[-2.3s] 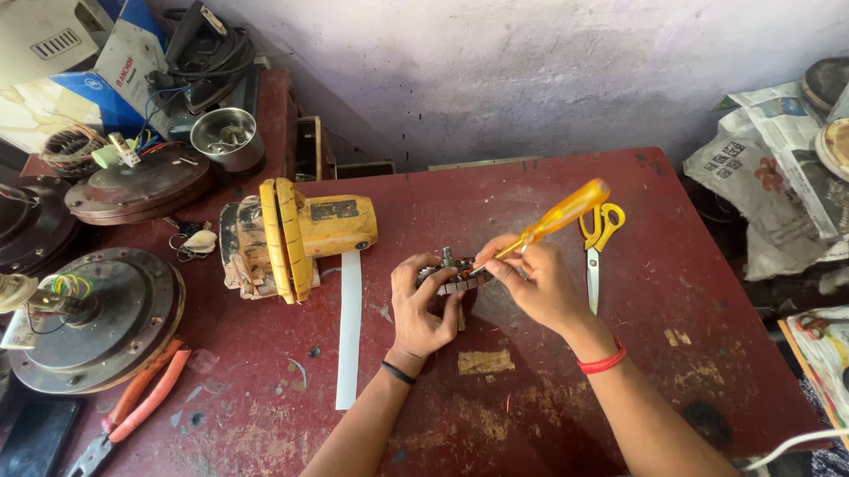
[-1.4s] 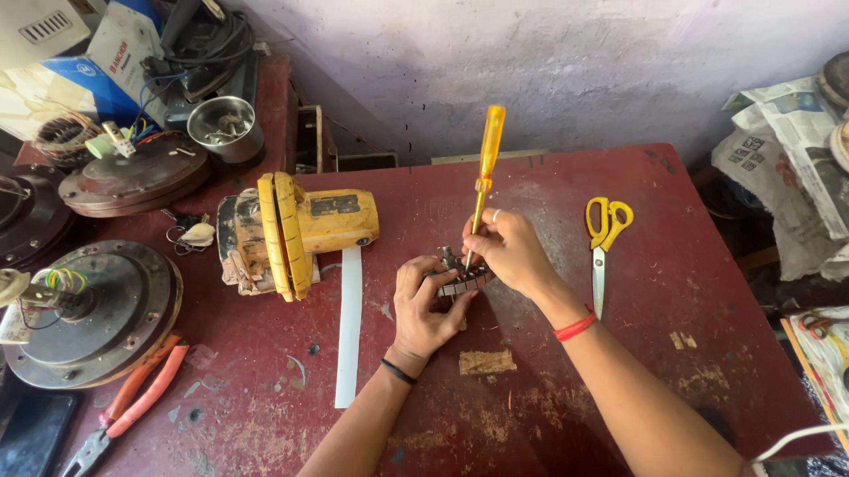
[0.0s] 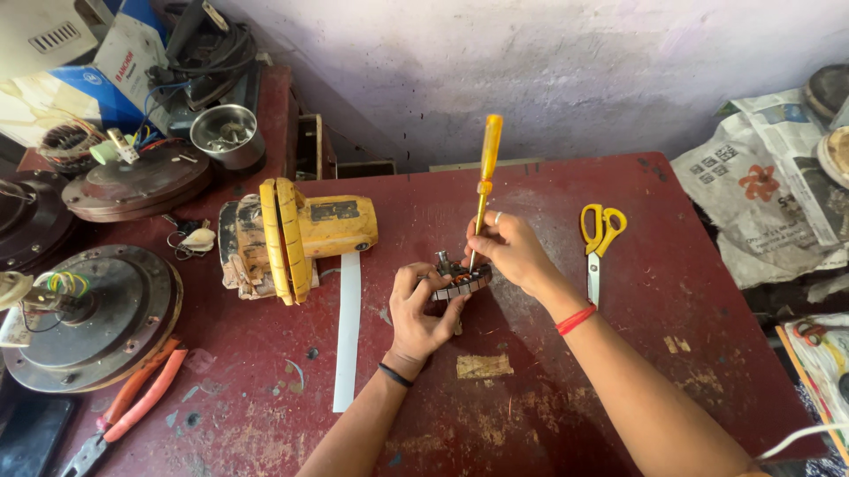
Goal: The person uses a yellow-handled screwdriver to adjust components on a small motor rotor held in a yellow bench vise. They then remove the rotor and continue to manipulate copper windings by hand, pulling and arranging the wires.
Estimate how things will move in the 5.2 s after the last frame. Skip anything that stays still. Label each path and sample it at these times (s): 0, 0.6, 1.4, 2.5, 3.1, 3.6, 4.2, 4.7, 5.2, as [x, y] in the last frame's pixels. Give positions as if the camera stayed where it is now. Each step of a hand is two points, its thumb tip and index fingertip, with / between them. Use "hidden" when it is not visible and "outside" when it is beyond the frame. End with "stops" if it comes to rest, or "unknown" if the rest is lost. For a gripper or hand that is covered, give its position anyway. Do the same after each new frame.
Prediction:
yellow-handled screwdriver: [484, 187] [564, 208] [502, 227] [515, 211] [507, 211] [504, 201] [525, 215] [495, 197] [515, 214]
small motor rotor with copper windings: [458, 280] [459, 280] [460, 285] [467, 284] [466, 285] [469, 285] [468, 284] [470, 285] [469, 300]
left hand: [462, 298]/[446, 281] [457, 301]/[442, 274] [456, 299]/[450, 276] [474, 299]/[449, 272] [473, 299]/[448, 276] [474, 298]/[449, 276] [475, 298]/[452, 275] [475, 299]/[453, 275] [481, 312]/[461, 289]
right hand: [471, 241]/[470, 242] [512, 244]/[508, 241] [475, 265]/[475, 264] [481, 255]/[480, 253] [477, 258]/[478, 255] [479, 245]/[478, 246] [487, 261]/[488, 259] [479, 247]/[478, 250] [479, 261]/[479, 257]

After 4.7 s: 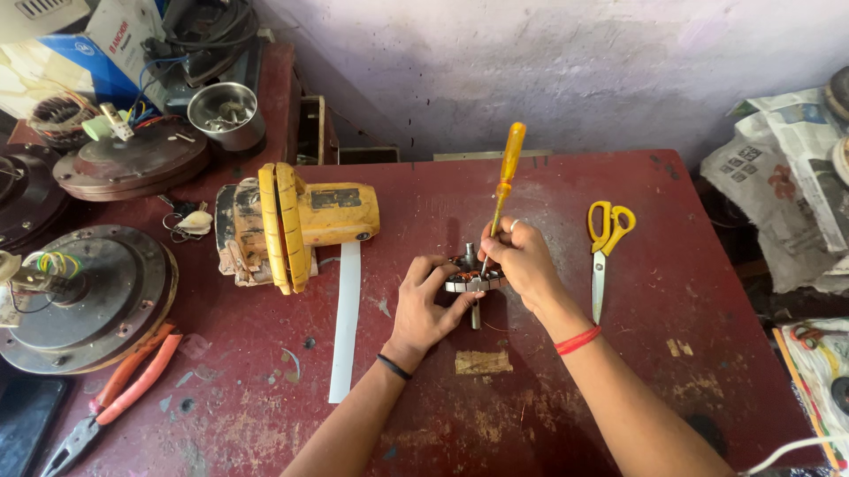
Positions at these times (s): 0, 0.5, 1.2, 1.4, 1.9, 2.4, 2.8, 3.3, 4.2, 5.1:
yellow-handled screwdriver: [504, 191] [525, 210] [492, 201] [481, 192] [540, 209] [499, 211] [521, 200] [562, 226] [547, 203] [503, 195]
left hand: [479, 295]/[457, 269] [484, 309]/[465, 284] [479, 308]/[468, 282] [478, 308]/[465, 285] [481, 309]/[469, 285] [481, 308]/[471, 286] [480, 303]/[469, 280] [473, 304]/[462, 284] stops
right hand: [485, 242]/[484, 245] [485, 257]/[485, 252] [475, 259]/[476, 260] [471, 249]/[470, 250] [500, 258]/[499, 259] [483, 263]/[484, 263] [495, 248]/[489, 248] [514, 250]/[514, 254] [498, 243]/[498, 247] [475, 251]/[477, 249]

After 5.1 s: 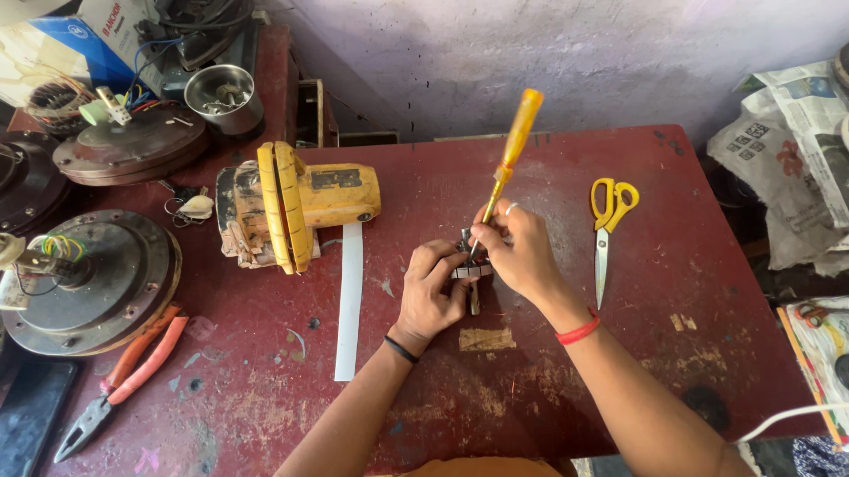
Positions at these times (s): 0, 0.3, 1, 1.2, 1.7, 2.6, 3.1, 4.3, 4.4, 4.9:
yellow-handled screwdriver: [504, 172] [485, 171] [511, 240] [516, 240] [497, 167] [552, 212] [497, 200] [549, 197] [548, 197] [512, 213]
right hand: [476, 228]/[479, 226] [471, 222]/[469, 224] [478, 255]/[478, 257] [480, 251]/[478, 254] [477, 222]/[476, 224] [491, 243]/[487, 241] [467, 242]/[470, 243] [499, 233]/[495, 233] [495, 239]/[492, 238] [472, 248]/[470, 250]

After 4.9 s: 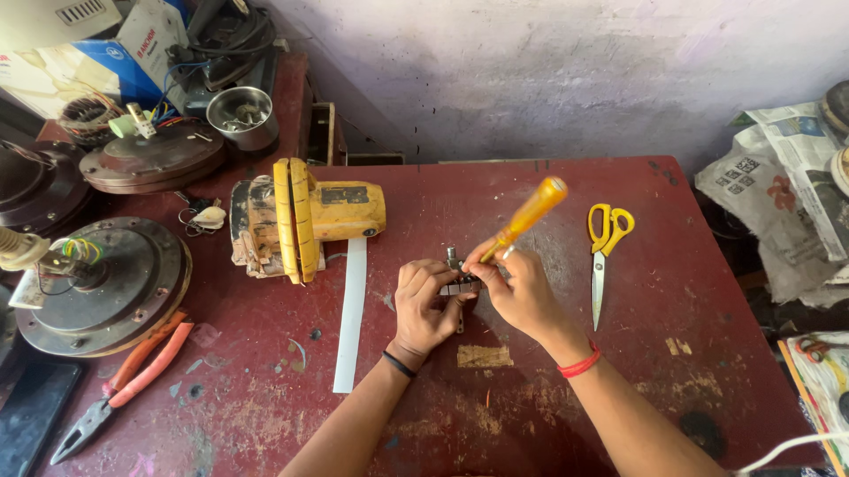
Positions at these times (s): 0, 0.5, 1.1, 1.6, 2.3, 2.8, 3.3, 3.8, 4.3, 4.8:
yellow-handled screwdriver: [511, 232] [465, 190] [551, 213] [532, 215] [473, 215] [438, 195] [533, 209] [543, 243] [528, 231] [499, 247]
right hand: [472, 265]/[470, 266] [458, 241]/[457, 245] [499, 234]/[499, 237] [484, 255]/[483, 252] [458, 258]/[460, 256] [444, 244]/[445, 246] [491, 254]/[489, 249] [485, 264]/[484, 265] [480, 261]/[478, 264] [470, 271]/[468, 268]

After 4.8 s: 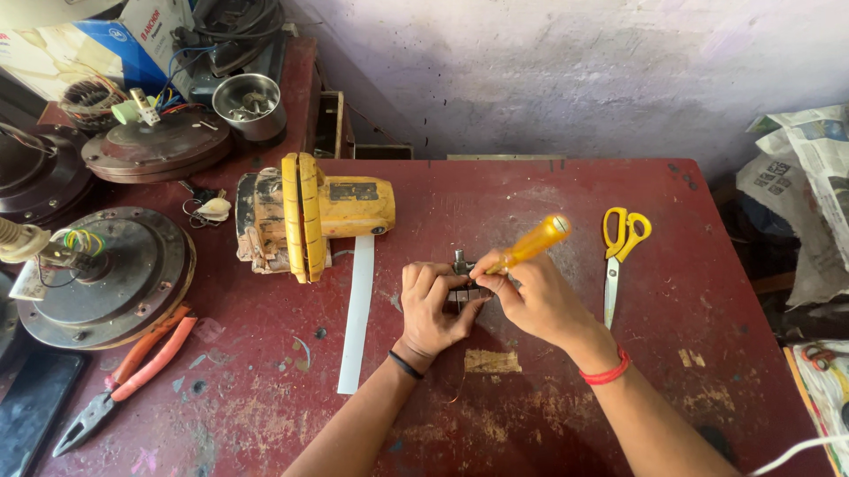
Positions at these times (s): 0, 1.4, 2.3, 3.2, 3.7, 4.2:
yellow-handled screwdriver: [513, 254] [512, 226] [558, 214] [548, 250] [545, 264] [506, 211]
right hand: [482, 279]/[480, 275] [484, 263]/[478, 269] [508, 250]/[502, 252] [498, 274]/[495, 270] [495, 279]/[491, 281] [481, 259]/[479, 263]

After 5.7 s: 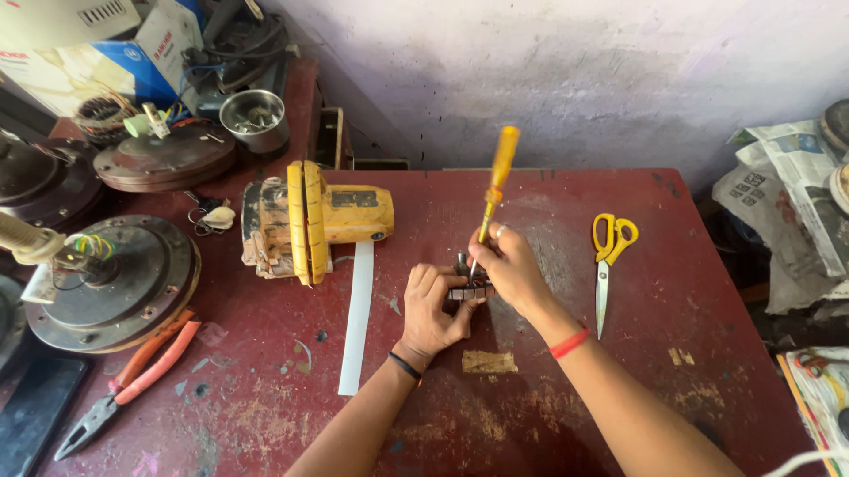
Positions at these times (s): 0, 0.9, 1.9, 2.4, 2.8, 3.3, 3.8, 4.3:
yellow-handled screwdriver: [494, 197] [434, 205] [564, 234] [540, 241] [545, 302] [503, 209] [513, 244] [481, 203]
left hand: [479, 298]/[461, 281] [481, 298]/[460, 282] [481, 310]/[473, 276] [475, 308]/[467, 281] [470, 308]/[461, 280] stops
right hand: [470, 245]/[471, 248] [457, 254]/[463, 259] [511, 264]/[509, 266] [493, 277]/[495, 269] [487, 295]/[492, 292] [475, 264]/[480, 262] [468, 276]/[470, 276] [463, 249]/[464, 253]

